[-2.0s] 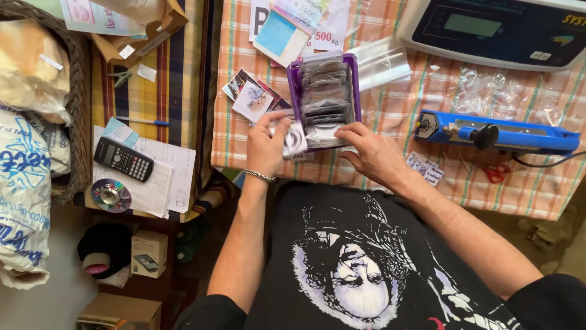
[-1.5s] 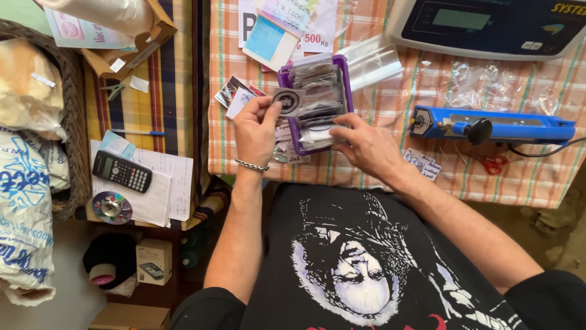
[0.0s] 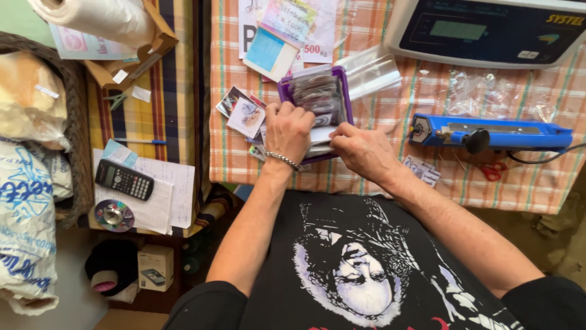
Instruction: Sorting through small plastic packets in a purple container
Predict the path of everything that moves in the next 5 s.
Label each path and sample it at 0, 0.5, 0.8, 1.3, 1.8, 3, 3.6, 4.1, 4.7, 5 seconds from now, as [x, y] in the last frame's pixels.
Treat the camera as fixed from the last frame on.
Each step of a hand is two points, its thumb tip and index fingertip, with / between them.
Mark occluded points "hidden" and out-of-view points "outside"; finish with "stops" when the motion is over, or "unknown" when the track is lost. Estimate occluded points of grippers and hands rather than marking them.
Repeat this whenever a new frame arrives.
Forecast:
packet with white illustrated sticker: [246, 117] [245, 117] [247, 116] [246, 112] [274, 110] [322, 128] hidden hidden hidden hidden
packet with black, red and white sticker: [232, 102] [232, 102] [232, 102] [232, 102] [232, 102] [232, 102] [232, 102] [244, 103] [314, 147] hidden
left hand: [310, 119]/[310, 123] [251, 122]/[223, 120] [243, 126]/[236, 126] [238, 124]/[232, 125] [263, 120]/[257, 124] [315, 128]/[311, 128] [319, 146]/[325, 148] [234, 99]/[213, 95] [308, 144]/[310, 147] [308, 136]/[300, 126]
right hand: [334, 145]/[340, 152] [332, 145]/[336, 150] [333, 146]/[334, 147] [330, 130]/[327, 127] [336, 144]/[330, 134] [336, 147]/[337, 150] [334, 152]/[332, 142] [331, 152]/[324, 151] [334, 152]/[330, 151] [336, 152]/[328, 149]

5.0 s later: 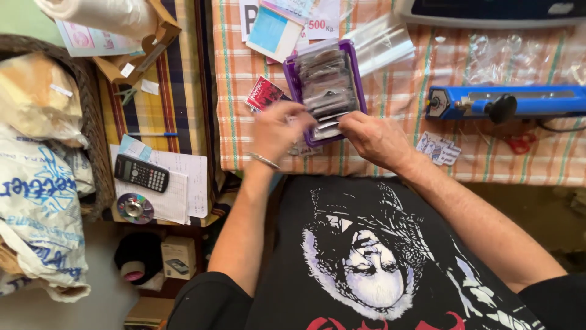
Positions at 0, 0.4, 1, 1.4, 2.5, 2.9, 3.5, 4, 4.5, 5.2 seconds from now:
packet with red sticker: [266, 93] [269, 95] [260, 91] [247, 77] [266, 98] hidden hidden hidden hidden hidden
left hand: [316, 116]/[307, 106] [262, 100]/[255, 98] [242, 93]/[236, 88] [237, 91]/[223, 81] [263, 111]/[218, 93] [319, 109]/[339, 86] [313, 115]/[316, 111] [309, 109]/[311, 95] [317, 109]/[310, 106] [262, 96]/[257, 92]
right hand: [347, 131]/[338, 128] [340, 136]/[343, 131] [343, 138]/[343, 133] [343, 139]/[341, 133] [342, 139]/[341, 134] [338, 139]/[342, 134] [344, 137]/[344, 127] [346, 140]/[347, 131] [343, 142]/[348, 130] [348, 137]/[343, 119]

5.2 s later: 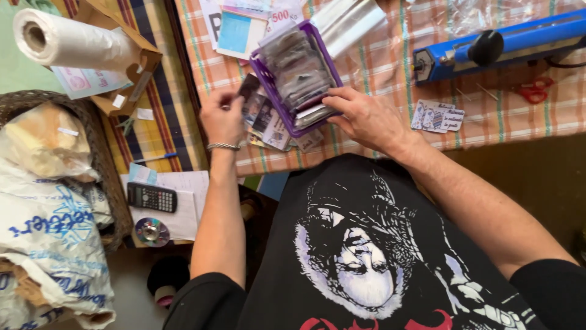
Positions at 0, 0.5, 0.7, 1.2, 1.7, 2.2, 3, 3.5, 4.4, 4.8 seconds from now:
packet with dark brown picture sticker: [247, 89] [287, 119] [300, 110] [298, 107] [298, 104] [281, 110] [244, 139] [259, 93] [301, 94] hidden
left hand: [242, 98]/[235, 95] [279, 106]/[276, 103] [291, 106]/[289, 99] [282, 102]/[276, 91] [279, 100]/[274, 93] [265, 111]/[261, 109] [232, 142]/[225, 136] [259, 99]/[259, 96] [287, 97]/[290, 98] [264, 88]/[266, 88]
right hand: [330, 119]/[321, 101] [329, 126]/[323, 109] [331, 126]/[328, 110] [333, 126]/[328, 114] [336, 131]/[334, 114] [328, 115]/[325, 111] [309, 112]/[294, 85] [319, 125]/[316, 115] [320, 122]/[314, 109] [321, 104]/[304, 78]

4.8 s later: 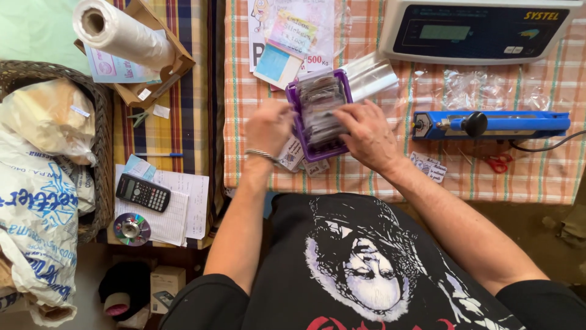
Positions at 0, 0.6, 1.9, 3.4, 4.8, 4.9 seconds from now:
bunch of white text stickers: [428, 167] [428, 167] [424, 173] [529, 183] stops
packet with white text sticker: [291, 153] [285, 146] [275, 144] [284, 143] [328, 162] [333, 160]
packet with dark three-faces sticker: [270, 127] [270, 127] [280, 127] [278, 126] [364, 147] [361, 152]
left hand: [294, 112]/[295, 112] [284, 151]/[279, 146] [275, 143]/[266, 141] [287, 149]/[276, 138] [328, 159]/[325, 162] [338, 161]/[334, 161]
right hand: [341, 136]/[333, 111] [351, 150]/[352, 131] [430, 179]/[440, 172] [349, 175]/[347, 170] [351, 142]/[354, 138] [342, 148]/[349, 144]

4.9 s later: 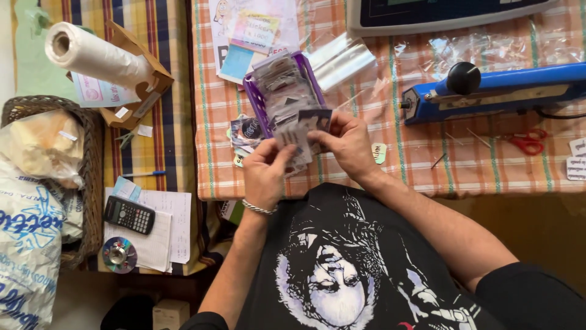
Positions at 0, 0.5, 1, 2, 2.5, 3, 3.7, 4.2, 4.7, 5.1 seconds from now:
packet with white text sticker: [292, 144] [282, 154] [291, 159] [292, 160] [289, 160] [289, 161] [287, 154] [279, 153] [229, 151] [234, 131]
packet with dark three-faces sticker: [315, 126] [315, 126] [316, 152] [309, 153] [308, 154] [310, 158] [307, 160] [297, 160] [286, 120] hidden
left hand: [297, 144]/[293, 146] [278, 154]/[270, 149] [286, 157]/[282, 153] [284, 160]/[279, 144] [278, 160]/[273, 145] [280, 161]/[274, 142] [275, 152]/[271, 132] [274, 156]/[272, 135] [228, 152]/[224, 142] [232, 139]/[224, 126]
right hand: [306, 132]/[314, 128] [327, 123]/[327, 113] [315, 144]/[312, 135] [311, 147]/[304, 139] [312, 148]/[303, 139] [312, 151]/[301, 141] [308, 144]/[297, 135] [299, 154]/[292, 146] [303, 142]/[286, 108] [304, 151]/[295, 123]

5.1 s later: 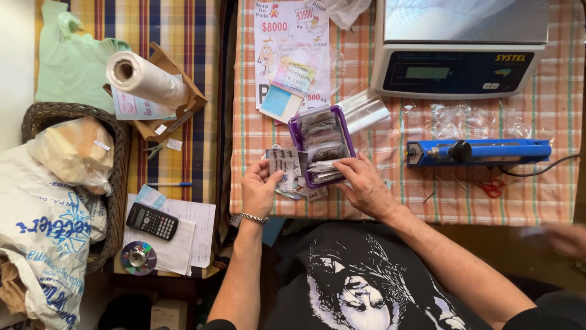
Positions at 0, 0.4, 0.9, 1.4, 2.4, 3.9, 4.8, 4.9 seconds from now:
purple plastic basket of packets: [323, 146] [323, 146] [325, 147] [338, 152] [336, 142] stops
packet with white text sticker: [282, 165] [264, 159] [262, 161] [270, 157] [310, 190] hidden hidden hidden
packet with dark round sticker: [285, 160] [285, 160] [285, 160] [285, 160] [285, 160] [286, 157] [342, 151] [342, 150]
left hand: [282, 172]/[273, 160] [263, 162]/[256, 149] [254, 161]/[251, 157] [264, 156]/[259, 149] [304, 192]/[295, 187] [285, 162]/[280, 148] [335, 162]/[335, 150] [332, 156]/[331, 150]
right hand: [336, 185]/[333, 163] [334, 178]/[332, 162] [346, 168]/[346, 152] [360, 164]/[358, 165] [371, 166]/[365, 149] [346, 175]/[342, 150] [351, 177]/[351, 170] [352, 175]/[352, 168]

